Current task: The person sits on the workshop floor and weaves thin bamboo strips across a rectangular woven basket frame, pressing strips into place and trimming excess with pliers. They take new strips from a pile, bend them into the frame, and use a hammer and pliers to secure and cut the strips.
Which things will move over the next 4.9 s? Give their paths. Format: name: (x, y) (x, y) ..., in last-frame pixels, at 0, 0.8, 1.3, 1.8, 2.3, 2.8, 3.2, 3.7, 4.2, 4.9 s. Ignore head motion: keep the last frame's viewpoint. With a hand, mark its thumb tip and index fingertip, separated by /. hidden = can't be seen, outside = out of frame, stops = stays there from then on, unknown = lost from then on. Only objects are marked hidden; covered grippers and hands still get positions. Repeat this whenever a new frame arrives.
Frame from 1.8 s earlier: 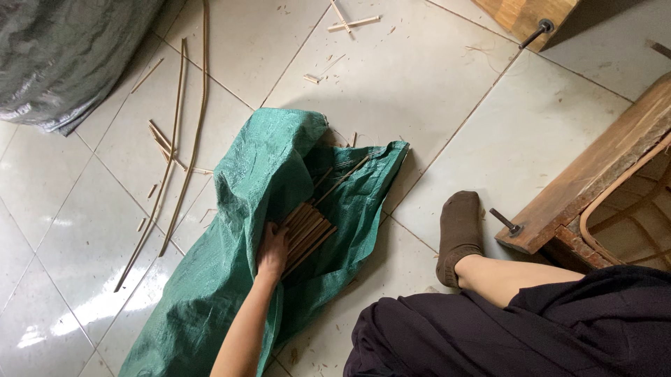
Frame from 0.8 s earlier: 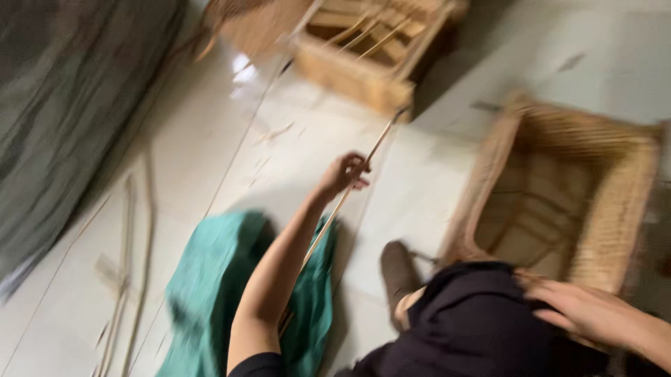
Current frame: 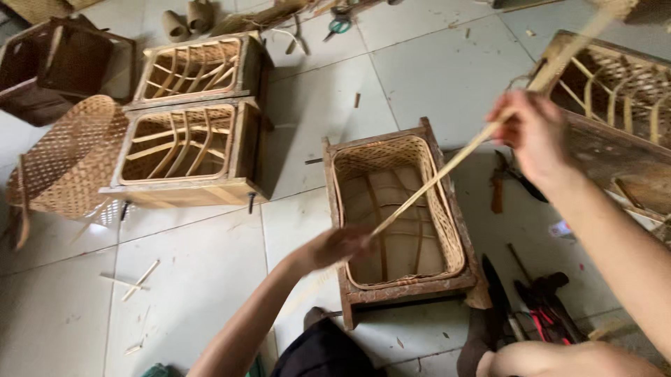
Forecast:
long thin bamboo strip: (419, 194) (419, 225) (374, 229) (384, 237) (426, 258) (435, 347) outside outside outside outside
left hand: (368, 232)/(375, 227) (359, 257)/(366, 243) (353, 242)/(362, 230) (330, 255)/(334, 238) (220, 275)/(222, 268) (203, 158)/(207, 152) (332, 157)/(332, 146) (338, 182)/(340, 175) (404, 220)/(411, 223) (417, 234)/(421, 230)
right hand: (515, 98)/(498, 111) (427, 303)/(412, 284) (478, 208)/(468, 195) (487, 232)/(482, 212) (516, 254)/(508, 225) (591, 202)/(623, 159) (539, 170)/(551, 146) (507, 198)/(501, 160) (462, 240)/(436, 237) (451, 234)/(441, 225)

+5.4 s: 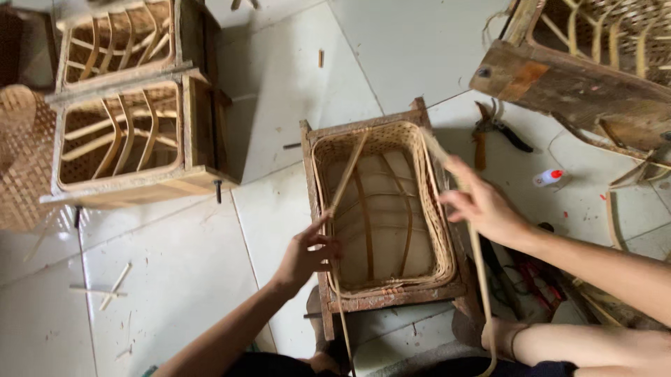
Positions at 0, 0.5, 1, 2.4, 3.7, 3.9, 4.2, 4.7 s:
long thin bamboo strip: (484, 372) (407, 279) (398, 262) (410, 274) (407, 276) (401, 285) (404, 284) (411, 275)
left hand: (330, 250)/(325, 213) (337, 130)/(329, 97) (358, 146)/(357, 120) (363, 148)/(364, 122) (357, 119)/(361, 121) (361, 141)/(362, 143) (378, 135)/(377, 129) (380, 133)/(390, 126)
right hand: (451, 200)/(445, 170) (438, 116)/(442, 89) (420, 137)/(422, 117) (431, 155)/(429, 134) (416, 151)/(421, 172) (420, 161)/(419, 150) (432, 162)/(429, 131) (431, 133)/(430, 94)

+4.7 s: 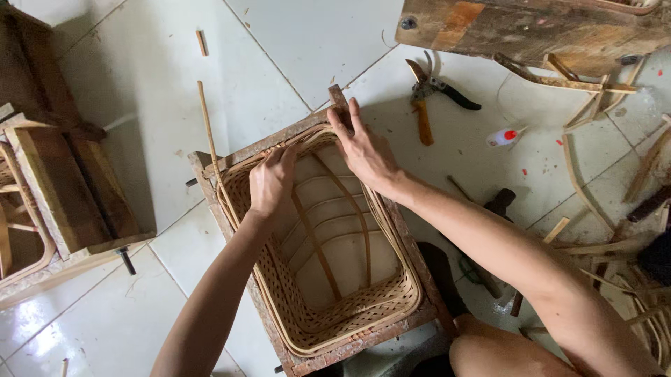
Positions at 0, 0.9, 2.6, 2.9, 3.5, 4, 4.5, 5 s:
long thin bamboo strip: (362, 330) (355, 330) (352, 335) (354, 330) (347, 327) stops
left hand: (285, 153)/(296, 140) (273, 148)/(277, 145) (298, 352)/(292, 333) (311, 374)/(301, 347) (314, 364)/(302, 338) (313, 368)/(302, 339) (300, 328)/(278, 302) (268, 267)/(220, 239)
right hand: (346, 140)/(327, 96) (355, 137)/(322, 109) (425, 320)/(411, 303) (359, 263)/(350, 250) (237, 130)/(236, 124) (270, 150)/(264, 149) (260, 168)/(251, 162) (271, 164)/(263, 160)

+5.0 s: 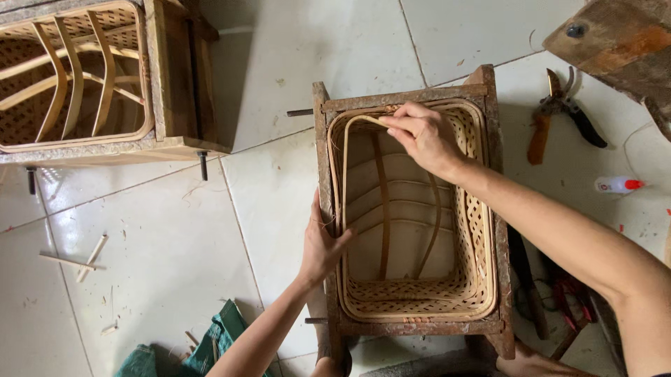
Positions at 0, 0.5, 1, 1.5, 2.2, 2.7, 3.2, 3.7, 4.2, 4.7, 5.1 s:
long thin bamboo strip: (417, 318) (414, 320) (413, 319) (413, 318) (422, 319) (410, 336) (414, 326) (418, 325) (419, 318) (425, 318) (428, 318)
left hand: (351, 230)/(314, 186) (345, 145)/(302, 108) (345, 144)/(305, 111) (336, 135)/(313, 110) (335, 130)/(316, 125) (331, 147)/(314, 135) (330, 147)/(312, 119) (334, 145)/(309, 114) (385, 126)/(388, 102) (399, 123)/(401, 108) (397, 120)/(397, 110)
right hand: (389, 130)/(384, 124) (380, 130)/(372, 120) (379, 130)/(371, 122) (366, 125)/(365, 125) (379, 340)/(361, 308) (483, 345)/(467, 309) (413, 131)/(421, 123) (412, 125)/(421, 121) (408, 125)/(416, 115) (409, 121)/(418, 113) (532, 112)/(602, 74)

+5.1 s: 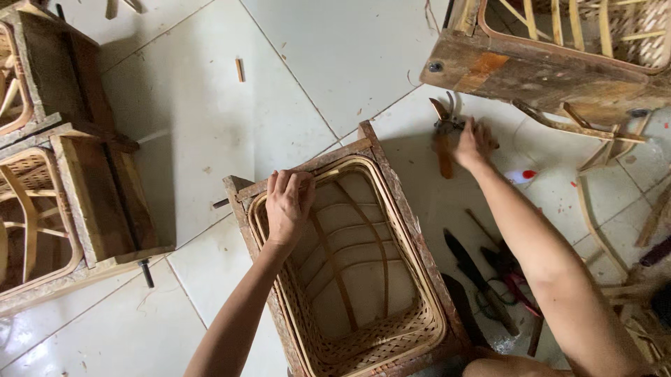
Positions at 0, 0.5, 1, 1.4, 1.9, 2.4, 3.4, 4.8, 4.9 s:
long thin bamboo strip: (386, 360) (374, 369) (373, 369) (375, 369) (374, 369) (375, 369) (374, 366) (380, 367) (380, 368)
pruning shears with orange and black handles: (449, 128) (434, 142) (358, 216) (341, 212) (336, 210) (341, 207) (434, 154) stops
left hand: (309, 185)/(306, 177) (304, 184)/(300, 176) (305, 182)/(297, 177) (304, 183)/(299, 175) (300, 184)/(296, 174) (294, 185)/(289, 176) (293, 194)/(310, 176) (303, 199)/(311, 189) (305, 199)/(310, 190)
right hand: (427, 139)/(466, 98) (415, 172)/(405, 162) (348, 243)/(363, 242) (334, 231)/(339, 215) (330, 232)/(331, 195) (326, 223)/(347, 231) (411, 161)/(445, 144) (341, 184)/(326, 184) (329, 190)/(324, 187)

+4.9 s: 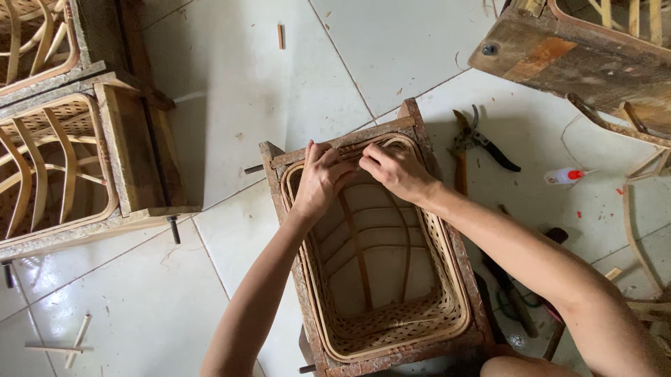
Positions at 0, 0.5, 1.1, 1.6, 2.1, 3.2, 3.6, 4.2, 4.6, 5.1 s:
long thin bamboo strip: (401, 348) (401, 347) (399, 349) (400, 345) (403, 346) (388, 346) (384, 360) (383, 359) (383, 356) (385, 353)
right hand: (365, 167)/(360, 163) (376, 165)/(362, 161) (405, 152)/(410, 135) (400, 154)/(393, 135) (336, 284)/(352, 276) (308, 275)/(314, 275) (441, 223)/(420, 207) (425, 226)/(415, 207) (418, 230)/(402, 211) (308, 281)/(313, 282)

